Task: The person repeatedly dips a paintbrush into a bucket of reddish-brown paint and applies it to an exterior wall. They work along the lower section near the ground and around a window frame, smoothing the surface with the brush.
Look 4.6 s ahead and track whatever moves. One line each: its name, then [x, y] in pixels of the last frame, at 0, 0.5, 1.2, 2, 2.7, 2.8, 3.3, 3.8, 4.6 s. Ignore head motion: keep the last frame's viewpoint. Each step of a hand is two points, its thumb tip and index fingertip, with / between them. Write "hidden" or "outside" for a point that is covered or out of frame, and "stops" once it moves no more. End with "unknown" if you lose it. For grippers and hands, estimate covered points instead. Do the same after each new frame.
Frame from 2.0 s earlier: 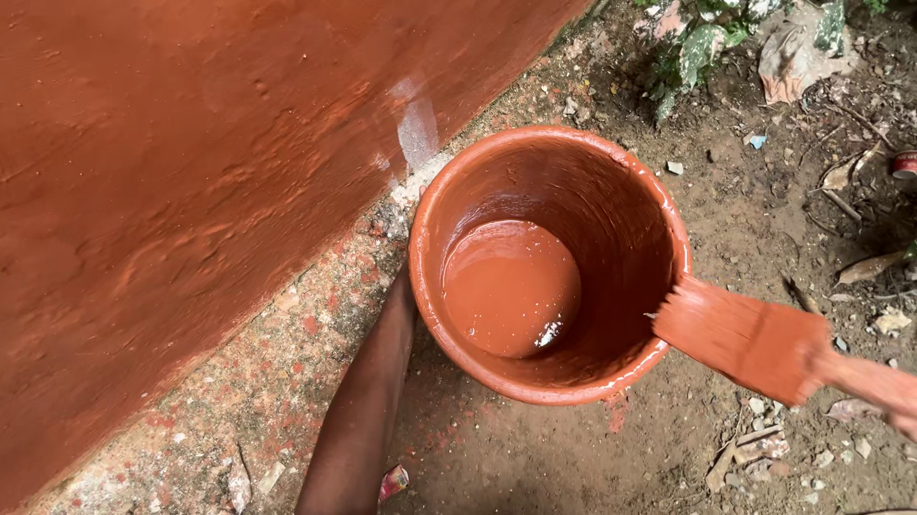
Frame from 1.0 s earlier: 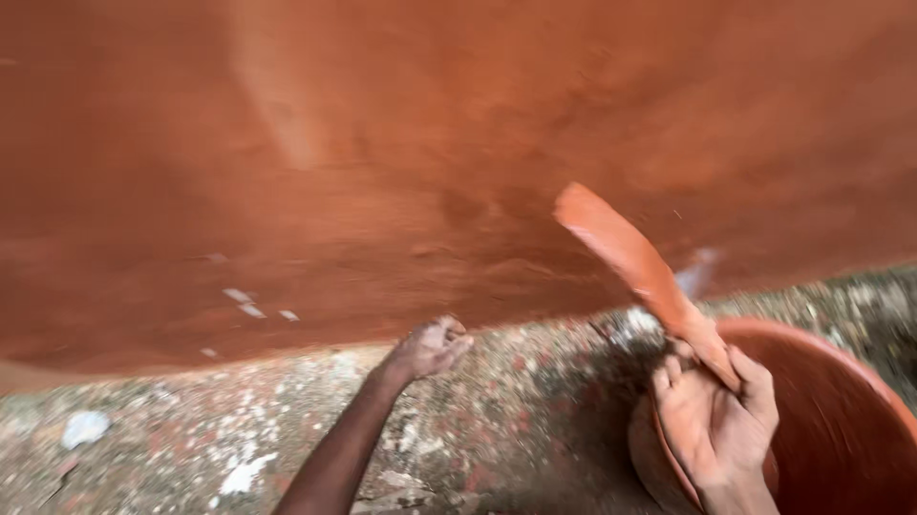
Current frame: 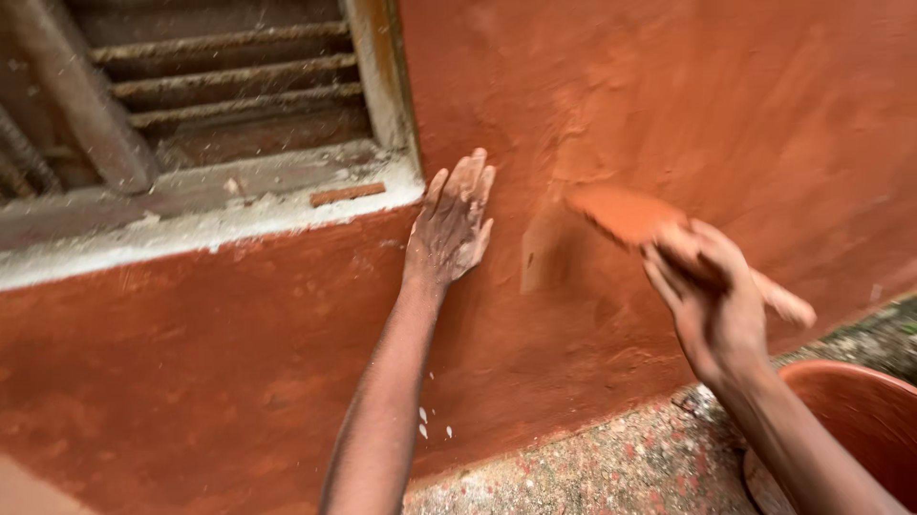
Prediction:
paint-covered wide paintbrush: [666, 233] [602, 180] [571, 335] [566, 253] [616, 250] [643, 149] [663, 202] [620, 399] [456, 467]
left hand: [490, 224]/[488, 167] [490, 236]/[476, 167] [491, 252]/[480, 184] [480, 278]/[488, 186] [486, 284]/[491, 189] [490, 283]/[493, 188] [524, 278]/[510, 222] [613, 425]/[623, 422] [492, 478]/[485, 482]
right hand: [710, 244]/[692, 223] [641, 209]/[636, 186] [578, 341]/[579, 338] [587, 285]/[582, 277] [625, 242]/[617, 250] [671, 133]/[663, 148] [702, 230]/[693, 211] [624, 454]/[633, 419] outside/[570, 465]

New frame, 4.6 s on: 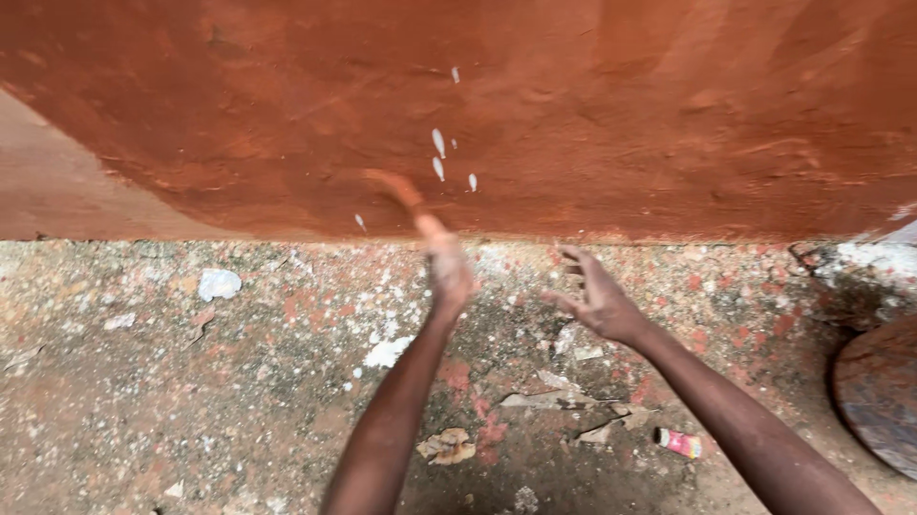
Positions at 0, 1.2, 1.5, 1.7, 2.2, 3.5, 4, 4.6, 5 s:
paint-covered wide paintbrush: [411, 202] [566, 169] [406, 165] [321, 187] [530, 160] [746, 249] [874, 266] [777, 273] [742, 272]
left hand: [451, 228]/[447, 233] [547, 215]/[548, 200] [418, 213]/[400, 175] [347, 197]/[339, 194] [510, 209]/[514, 191] [717, 336]/[693, 287] [653, 246]/[621, 223] [638, 227]/[613, 216] [555, 238]/[538, 240]
right hand: [541, 301]/[561, 245] [549, 309]/[553, 270] [546, 303]/[551, 262] [542, 303]/[546, 267] [506, 317]/[506, 278] [719, 298]/[703, 289] [838, 289]/[877, 281] [773, 307]/[776, 285] [697, 308]/[737, 285]

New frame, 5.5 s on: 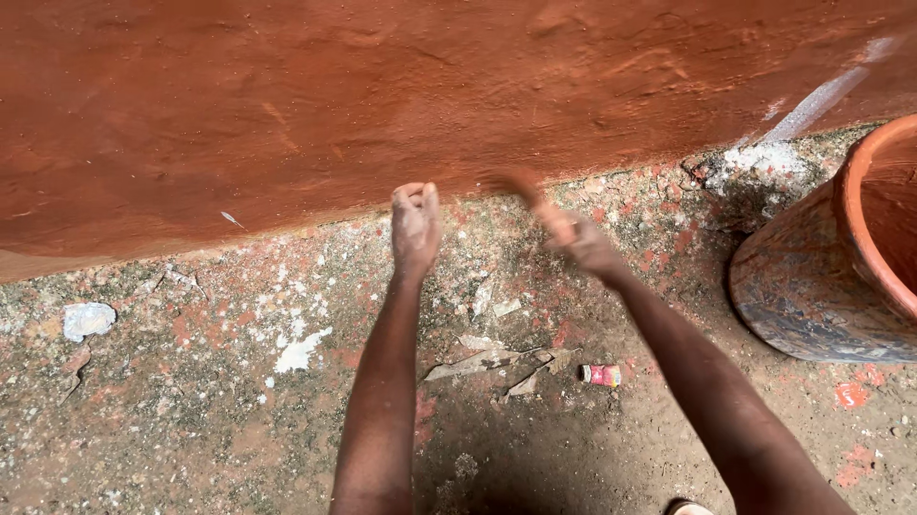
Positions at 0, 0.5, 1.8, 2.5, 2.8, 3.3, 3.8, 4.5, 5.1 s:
paint-covered wide paintbrush: [534, 200] [587, 191] [488, 220] [630, 101] [473, 182] [749, 42] [500, 169] outside outside
left hand: [429, 174]/[421, 181] [408, 184]/[398, 195] [463, 119]/[437, 107] [378, 107]/[367, 107] [428, 101]/[417, 93] [372, 108]/[363, 102] [402, 103]/[392, 93] [376, 74]/[373, 59] [375, 90]/[376, 80]
right hand: [533, 239]/[547, 211] [567, 206]/[586, 194] [497, 261]/[504, 210] [580, 177]/[633, 138] [494, 244]/[498, 199] [679, 122]/[742, 89] [535, 213]/[530, 177] [598, 104]/[653, 28] [660, 50]/outside

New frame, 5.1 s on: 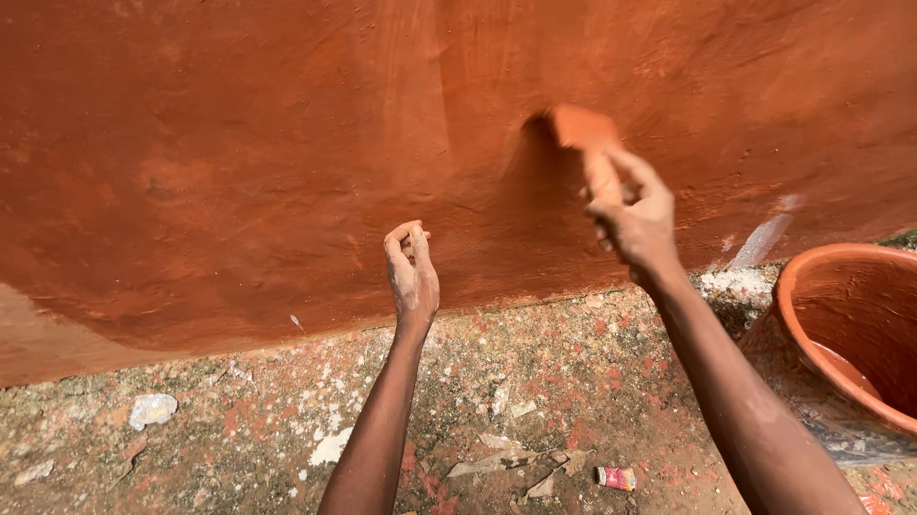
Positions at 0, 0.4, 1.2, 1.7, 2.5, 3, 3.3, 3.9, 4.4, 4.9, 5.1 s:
paint-covered wide paintbrush: [592, 142] [502, 215] [511, 184] [553, 157] [503, 225] [487, 241] [497, 278] [510, 243] [505, 270] [481, 316] [460, 325]
left hand: [416, 228]/[416, 222] [418, 228]/[419, 222] [420, 226]/[420, 219] [412, 227]/[413, 220] [399, 231]/[399, 224] [405, 235]/[405, 229] [407, 236]/[406, 231] [411, 240]/[409, 236] [460, 267]/[461, 276] [490, 347]/[484, 368] [471, 366]/[465, 392]
right hand: [594, 207]/[609, 148] [503, 276]/[515, 221] [526, 248]/[535, 209] [557, 209]/[570, 167] [518, 259]/[517, 237] [502, 289]/[506, 279] [512, 290]/[515, 303] [521, 290]/[528, 284] [515, 291]/[515, 280] [486, 333]/[492, 337] [478, 344]/[486, 331]

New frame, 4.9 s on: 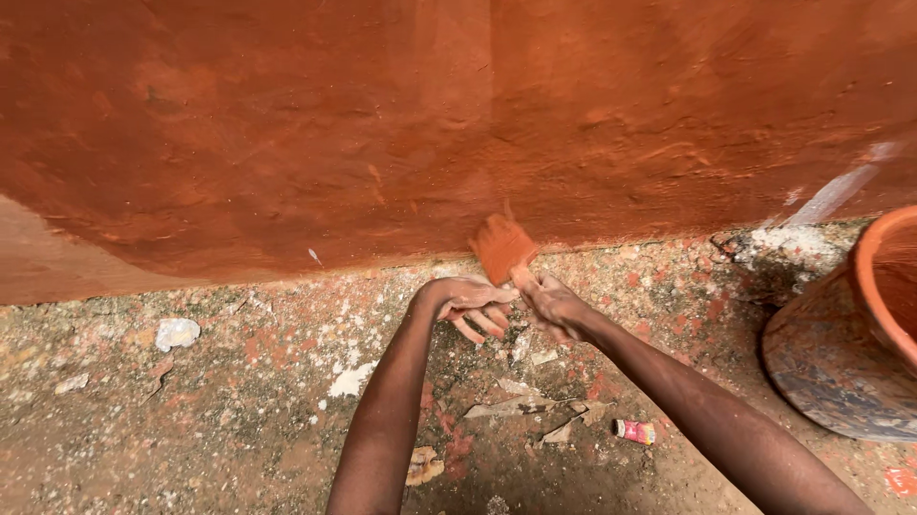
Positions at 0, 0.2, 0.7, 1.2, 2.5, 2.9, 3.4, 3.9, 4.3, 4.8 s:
paint-covered wide paintbrush: [510, 259] [487, 267] [464, 233] [475, 215] [461, 245] [554, 253] [455, 231] [427, 223] [578, 200] [509, 219]
left hand: [519, 292]/[510, 313] [498, 311]/[488, 336] [485, 319]/[474, 341] [503, 319]/[494, 342] [432, 331]/[422, 350] [428, 281]/[430, 286] [330, 224]/[334, 226] [349, 218]/[350, 220] [357, 223]/[360, 225] [400, 215]/[402, 219]
right hand: [515, 278]/[520, 281] [505, 288]/[514, 275] [496, 244]/[487, 224] [510, 226]/[522, 213] [483, 277]/[483, 289] [531, 295]/[553, 287] [476, 275]/[491, 254] [444, 283]/[453, 255] [554, 249]/[576, 235] [540, 270]/[543, 242]

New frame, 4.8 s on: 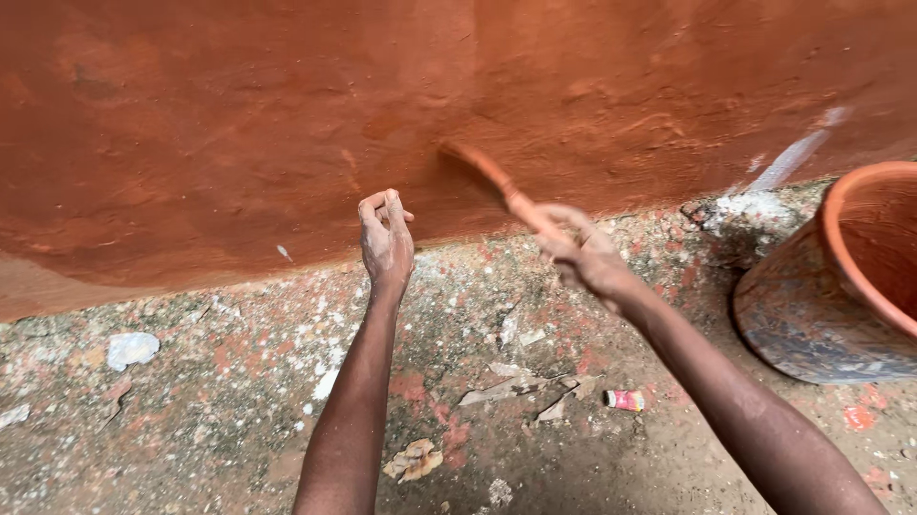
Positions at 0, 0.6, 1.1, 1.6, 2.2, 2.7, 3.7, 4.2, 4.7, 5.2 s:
paint-covered wide paintbrush: [506, 189] [512, 176] [713, 181] [501, 238] [680, 220] [476, 270] [566, 237] [496, 267] [563, 242] [489, 246]
left hand: [392, 191]/[391, 197] [424, 185]/[421, 190] [432, 199]/[426, 203] [449, 195]/[440, 201] [424, 214]/[416, 225] [412, 221]/[407, 232] [417, 221]/[411, 232] [415, 225]/[409, 236] [442, 233]/[440, 243] [356, 240]/[354, 251]
right hand: [541, 238]/[540, 210] [545, 233]/[537, 206] [714, 210]/[701, 219] [541, 274]/[536, 247] [660, 244]/[654, 238] [494, 303]/[488, 289] [563, 262]/[583, 252] [512, 293]/[513, 272] [531, 269]/[548, 260] [490, 281]/[502, 252]

